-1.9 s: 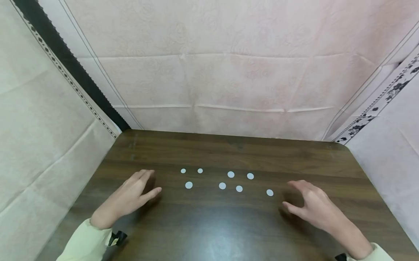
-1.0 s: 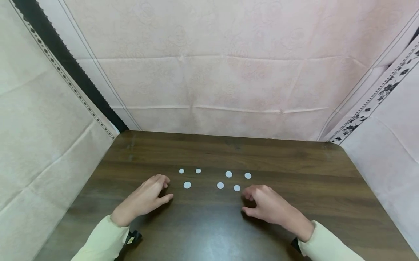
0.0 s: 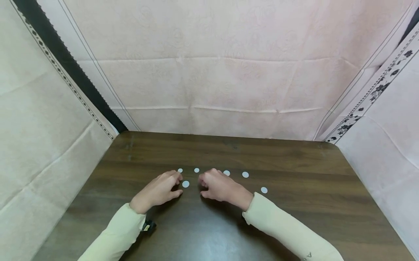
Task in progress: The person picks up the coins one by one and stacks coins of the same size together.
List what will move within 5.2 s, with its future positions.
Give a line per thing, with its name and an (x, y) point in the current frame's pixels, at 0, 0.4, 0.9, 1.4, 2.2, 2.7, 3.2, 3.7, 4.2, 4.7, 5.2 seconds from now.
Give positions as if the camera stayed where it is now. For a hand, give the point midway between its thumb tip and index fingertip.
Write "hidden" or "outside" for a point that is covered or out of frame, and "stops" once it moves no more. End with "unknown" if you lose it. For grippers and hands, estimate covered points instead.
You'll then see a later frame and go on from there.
large silver coin: (186, 184) (186, 184) (186, 184) (185, 184) (186, 185) (188, 187) (191, 192) (194, 198) (199, 205) stops
left hand: (180, 188) (182, 187) (183, 186) (184, 186) (183, 187) (185, 189) (187, 194) (191, 199) (195, 207) stops
right hand: (199, 189) (191, 186) (188, 187) (186, 187) (186, 186) (189, 188) (192, 193) (198, 201) (204, 208) (204, 209) (212, 193)

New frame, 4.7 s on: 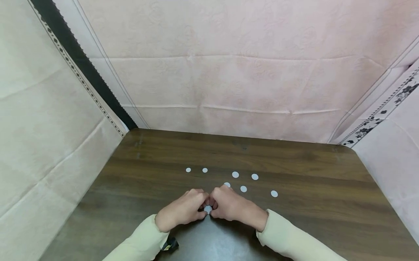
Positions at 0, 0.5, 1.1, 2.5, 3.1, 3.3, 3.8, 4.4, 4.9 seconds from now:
right hand: (212, 211) (220, 195) (226, 187) (223, 189) (224, 189) (224, 189) (224, 189) (225, 188) (222, 190)

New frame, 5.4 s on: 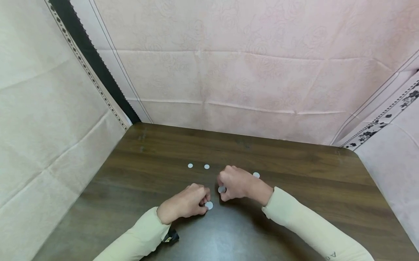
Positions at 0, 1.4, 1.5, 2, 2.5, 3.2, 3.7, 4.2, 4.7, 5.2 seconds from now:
large silver coin: (222, 189) (211, 205) (211, 205) (212, 204) (212, 205) (209, 206) stops
right hand: (223, 192) (214, 209) (214, 209) (215, 207) (215, 205) (213, 208) (213, 208) (213, 208) (224, 195) (242, 183)

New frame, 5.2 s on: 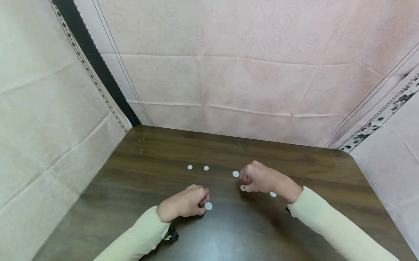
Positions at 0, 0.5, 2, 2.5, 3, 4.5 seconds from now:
large silver coin: (243, 188) (243, 188) (237, 198) (231, 204) (226, 207) (225, 207)
left hand: (203, 206) (203, 206) (204, 206) (204, 206) (205, 206) (219, 208)
right hand: (241, 184) (244, 188) (238, 199) (232, 206) (227, 209) (226, 209)

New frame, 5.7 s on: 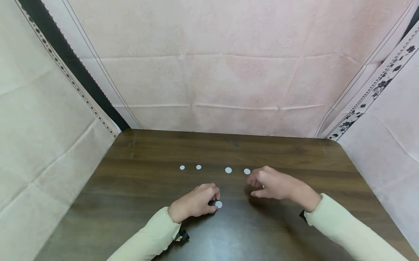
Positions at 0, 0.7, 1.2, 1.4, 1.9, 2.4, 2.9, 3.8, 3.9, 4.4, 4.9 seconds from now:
large silver coin: hidden (266, 186) (265, 186) (266, 186) (264, 187) (257, 187) (247, 187) (227, 203) (226, 204) (221, 204) (218, 205)
right hand: (249, 190) (265, 186) (265, 189) (266, 189) (265, 188) (257, 188) (248, 189) (228, 205) (226, 205) (222, 207) (220, 207)

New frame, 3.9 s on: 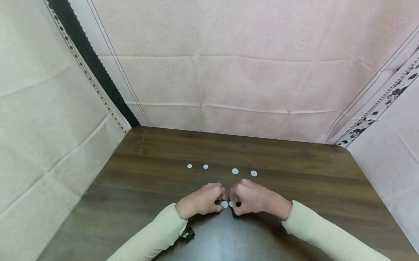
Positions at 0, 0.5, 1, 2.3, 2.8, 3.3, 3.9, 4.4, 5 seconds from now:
right hand: (233, 205) (228, 206) (227, 207) (224, 206) (225, 207) (228, 204) (237, 180) (235, 173) (233, 173)

